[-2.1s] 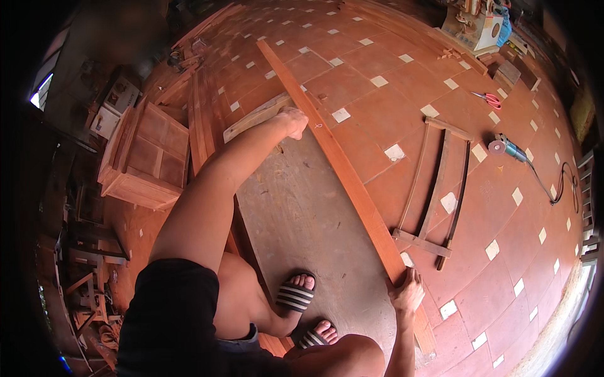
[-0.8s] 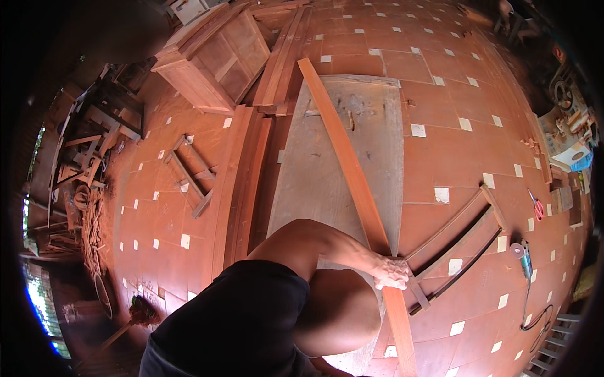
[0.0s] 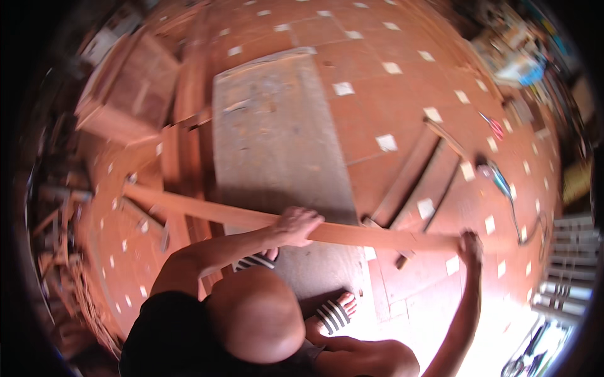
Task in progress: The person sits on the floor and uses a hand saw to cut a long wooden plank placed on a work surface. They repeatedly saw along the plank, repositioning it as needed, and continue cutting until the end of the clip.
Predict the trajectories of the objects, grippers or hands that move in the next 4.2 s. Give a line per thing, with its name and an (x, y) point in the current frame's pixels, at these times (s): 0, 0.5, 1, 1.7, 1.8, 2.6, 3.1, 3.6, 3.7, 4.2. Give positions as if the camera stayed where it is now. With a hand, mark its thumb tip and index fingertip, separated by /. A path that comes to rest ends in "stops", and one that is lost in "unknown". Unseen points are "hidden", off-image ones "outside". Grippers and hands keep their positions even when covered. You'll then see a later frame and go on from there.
long reddish wooden plank: (307, 231) (297, 182) (283, 183) (246, 194) (246, 194) (340, 166) (349, 162) (395, 130) stops
wooden frame saw: (418, 185) (418, 185) (418, 185) (418, 185) (418, 185) (441, 191) (473, 208) (437, 143) (434, 142) (430, 138)
left hand: (315, 240)/(323, 222) (230, 215)/(225, 199) (211, 231)/(205, 214) (166, 174)/(166, 159) (165, 170)/(165, 155) (390, 154)/(385, 125) (384, 149)/(381, 131) (383, 148)/(390, 124) (384, 148)/(391, 125) (382, 147)/(387, 130)
right hand: (464, 248)/(467, 239) (377, 146)/(376, 148) (376, 202)/(384, 185) (418, 252)/(420, 249) (414, 251)/(416, 247) (421, 260)/(424, 256) (437, 256)/(430, 267) (406, 199)/(399, 212) (403, 196)/(397, 210) (401, 196)/(396, 211)

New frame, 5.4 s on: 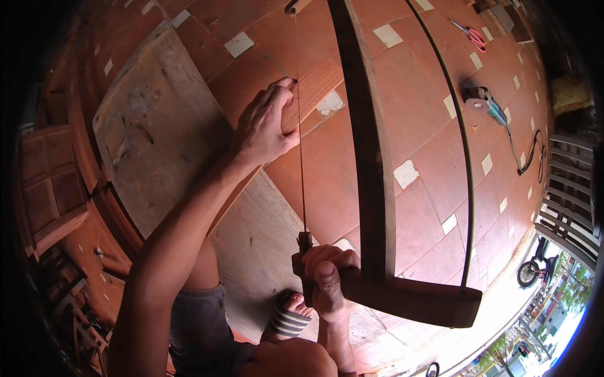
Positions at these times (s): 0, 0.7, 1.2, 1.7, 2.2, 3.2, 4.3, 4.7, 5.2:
wooden frame saw: (369, 132) (372, 140) (376, 149) (370, 101) (381, 150) (377, 101) (386, 204) (370, 83) (376, 119)
left hand: (294, 127)/(292, 94) (295, 126)/(288, 104) (295, 126)/(290, 100) (299, 124)/(286, 94) (298, 125)/(282, 102) stops
right hand: (323, 264)/(324, 270) (329, 272)/(328, 277) (334, 287)/(333, 294) (332, 184)/(328, 204) (344, 279)/(340, 293) (338, 182)/(331, 207) (349, 350)/(341, 353) (337, 154)/(330, 183) (345, 208)/(336, 229)

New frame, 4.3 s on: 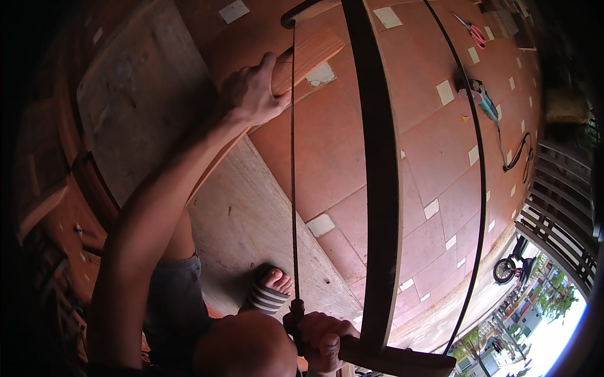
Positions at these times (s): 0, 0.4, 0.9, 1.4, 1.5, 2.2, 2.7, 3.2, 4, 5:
long reddish wooden plank: (223, 156) (231, 152) (224, 158) (221, 159) (221, 160) (221, 160) (290, 70) (201, 164) (203, 177) (197, 148)
wooden frame saw: (381, 165) (371, 52) (370, 89) (378, 157) (374, 131) (374, 133) (382, 143) (351, 23) (452, 11) (421, 216)
left hand: (280, 90)/(269, 68) (290, 94)/(276, 70) (288, 92)/(274, 68) (282, 91)/(269, 69) (282, 91)/(269, 69) (284, 91)/(271, 71) (285, 93)/(272, 68) (289, 96)/(276, 75) (301, 92)/(278, 66) (142, 279)/(129, 266)
right hand: (333, 329)/(324, 332) (328, 116)/(318, 146) (333, 173)/(322, 197) (334, 322)/(323, 326) (334, 249)/(321, 265) (329, 232)/(320, 251) (336, 306)/(324, 316) (337, 117)/(324, 146) (446, 276)/(418, 283) (370, 277)/(364, 291)

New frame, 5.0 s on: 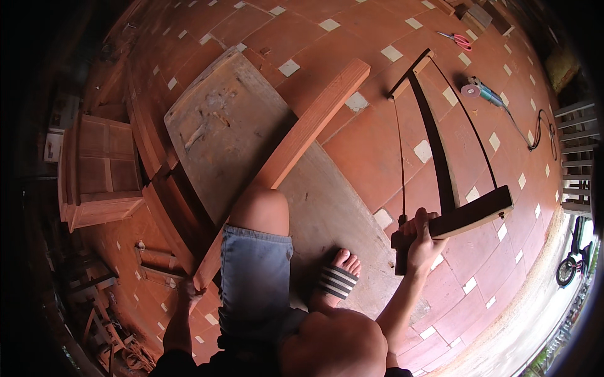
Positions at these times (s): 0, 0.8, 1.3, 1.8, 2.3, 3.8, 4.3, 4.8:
long reddish wooden plank: (269, 177) (265, 170) (268, 164) (293, 150) (294, 152) (287, 157) stops
wooden frame saw: (436, 146) (422, 143) (419, 143) (422, 101) (361, 80) (362, 97) (361, 91) (355, 75)
left hand: (203, 289)/(192, 275) (228, 219)/(223, 214) (245, 151)/(238, 147) (322, 110)/(312, 88) (321, 112)/(315, 91) stops
right hand: (420, 208)/(419, 225) (417, 223)/(417, 233) (404, 228)/(402, 240) (403, 231)/(399, 238) (358, 159)/(359, 174) (350, 158)/(354, 171) (349, 150)/(351, 164) (342, 111)/(343, 127)

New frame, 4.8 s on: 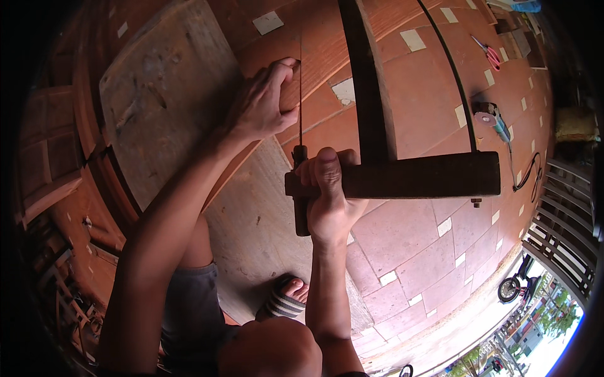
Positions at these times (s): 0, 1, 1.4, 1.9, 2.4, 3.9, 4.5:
wooden frame saw: (368, 85) (382, 157) (364, 70) (381, 149) (372, 130) (386, 156) (371, 134)
left hand: (293, 104)/(286, 76) (290, 105)/(281, 84) (287, 106)/(274, 83) stops
right hand: (327, 148)/(322, 170) (336, 330)/(331, 334) (327, 134)/(321, 160) (335, 307)/(330, 317) (332, 264)/(327, 281) (342, 332)/(333, 336) (335, 254)/(329, 269)

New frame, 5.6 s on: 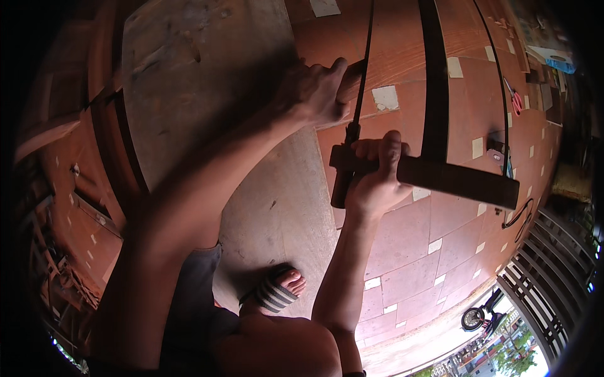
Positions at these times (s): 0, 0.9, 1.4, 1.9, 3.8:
long reddish wooden plank: (351, 80) (351, 80) (353, 83) (280, 120) hidden
wooden frame saw: (435, 80) (424, 91) (523, 133) (490, 312) (396, 359)
left hand: (340, 101)/(332, 74) (339, 100)/(330, 70) (343, 99)/(336, 68) (335, 95)/(363, 60) unknown
right hand: (397, 133)/(380, 154) (394, 154)/(380, 176) (397, 198)/(379, 206) (384, 311)/(388, 316) unknown

